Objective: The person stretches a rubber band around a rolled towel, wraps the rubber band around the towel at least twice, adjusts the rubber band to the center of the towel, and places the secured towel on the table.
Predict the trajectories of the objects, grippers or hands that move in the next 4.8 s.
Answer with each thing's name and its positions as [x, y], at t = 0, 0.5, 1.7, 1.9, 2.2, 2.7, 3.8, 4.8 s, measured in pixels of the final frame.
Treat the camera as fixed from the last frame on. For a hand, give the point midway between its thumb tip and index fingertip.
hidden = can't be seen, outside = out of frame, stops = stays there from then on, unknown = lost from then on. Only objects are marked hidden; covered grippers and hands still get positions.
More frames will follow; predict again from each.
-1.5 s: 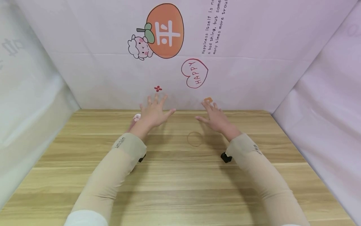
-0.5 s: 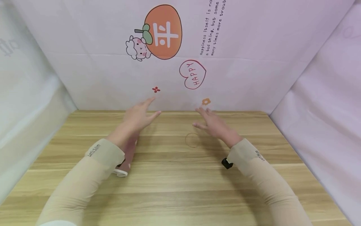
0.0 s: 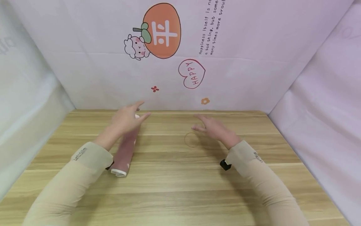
left hand: [151, 106] [139, 114] [129, 131] [130, 134] [132, 137] [134, 143] [135, 142] [138, 138]
right hand: [196, 120] [194, 125] [198, 133] [199, 134] [199, 135] [198, 135] [200, 135] [197, 133]

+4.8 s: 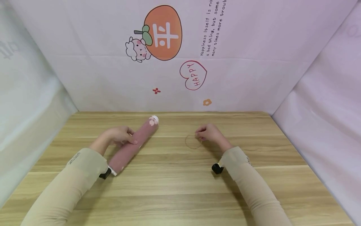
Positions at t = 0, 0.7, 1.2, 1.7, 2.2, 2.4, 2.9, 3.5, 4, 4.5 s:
rolled pink towel: [134, 145] [138, 138] [147, 136] [153, 135] [157, 138] [157, 139] [157, 138] [157, 137] [158, 136] [158, 134]
thin tan rubber band: [193, 141] [193, 140] [192, 138] [191, 134] [189, 131] [188, 130] [187, 131] [183, 131] [179, 132] [178, 130]
left hand: [140, 140] [145, 133] [152, 133] [158, 135] [162, 138] [163, 139] [163, 138] [163, 137] [164, 135] [164, 133]
right hand: [199, 135] [197, 132] [194, 130] [193, 125] [193, 123] [192, 123] [188, 124] [187, 126] [182, 127] [183, 128]

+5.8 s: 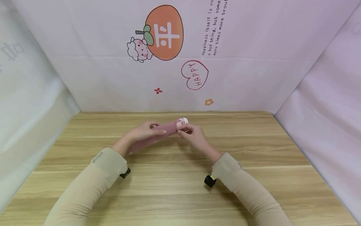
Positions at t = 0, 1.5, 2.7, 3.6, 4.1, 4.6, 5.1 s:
rolled pink towel: [156, 135] [156, 133] [153, 130] [149, 127] [148, 127] [149, 127] [155, 126]
thin tan rubber band: [177, 129] [174, 126] [177, 125] [177, 121] [178, 121] [180, 120] [184, 117]
left hand: [168, 129] [170, 126] [167, 117] [161, 113] [160, 112] [162, 109] [167, 107]
right hand: [181, 131] [180, 133] [186, 132] [192, 131] [197, 131] [208, 128] [213, 121]

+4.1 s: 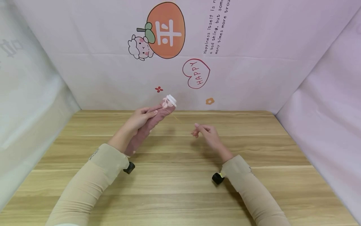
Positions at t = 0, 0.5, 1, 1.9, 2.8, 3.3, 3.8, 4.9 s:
rolled pink towel: [149, 126] [149, 126] [156, 125] [163, 125] [166, 125] [166, 126] [163, 128] [159, 126]
thin tan rubber band: [179, 120] [182, 119] [185, 116] [186, 114] [189, 111] [189, 110] [187, 112] [183, 122]
left hand: [161, 111] [163, 108] [168, 106] [173, 108] [175, 108] [178, 113] [175, 119] [174, 127]
right hand: [199, 131] [209, 127] [215, 121] [214, 117] [210, 104] [208, 102] [195, 103] [183, 122]

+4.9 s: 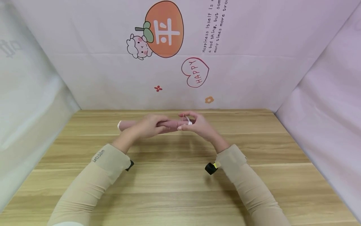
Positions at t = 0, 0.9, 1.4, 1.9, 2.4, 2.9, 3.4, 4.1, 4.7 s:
rolled pink towel: [158, 126] [160, 127] [161, 125] [161, 123] [158, 122] [155, 122] [151, 124] [150, 124] [159, 125]
thin tan rubber band: [183, 121] [182, 127] [181, 124] [181, 116] [179, 114] [177, 116] [177, 116] [177, 116] [182, 116]
left hand: [174, 126] [177, 127] [175, 123] [173, 116] [170, 114] [165, 111] [160, 107] [157, 106] [167, 108]
right hand: [182, 121] [183, 129] [186, 117] [195, 106] [191, 116] [185, 125] [189, 127] [196, 129] [204, 124]

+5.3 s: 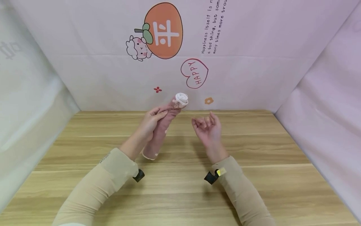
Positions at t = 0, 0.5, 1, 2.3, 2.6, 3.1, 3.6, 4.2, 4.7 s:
rolled pink towel: [163, 126] [165, 125] [166, 126] [161, 127] [161, 127] [159, 127] [156, 125] stops
thin tan rubber band: [185, 114] [186, 114] [189, 113] [184, 110] [184, 112] [181, 117] [177, 123] [176, 128] [178, 128]
left hand: [172, 110] [174, 111] [177, 113] [173, 114] [173, 116] [173, 121] [172, 124] stops
right hand: [214, 119] [213, 114] [206, 109] [193, 106] [192, 108] [187, 112] [185, 117] [180, 128] [181, 128]

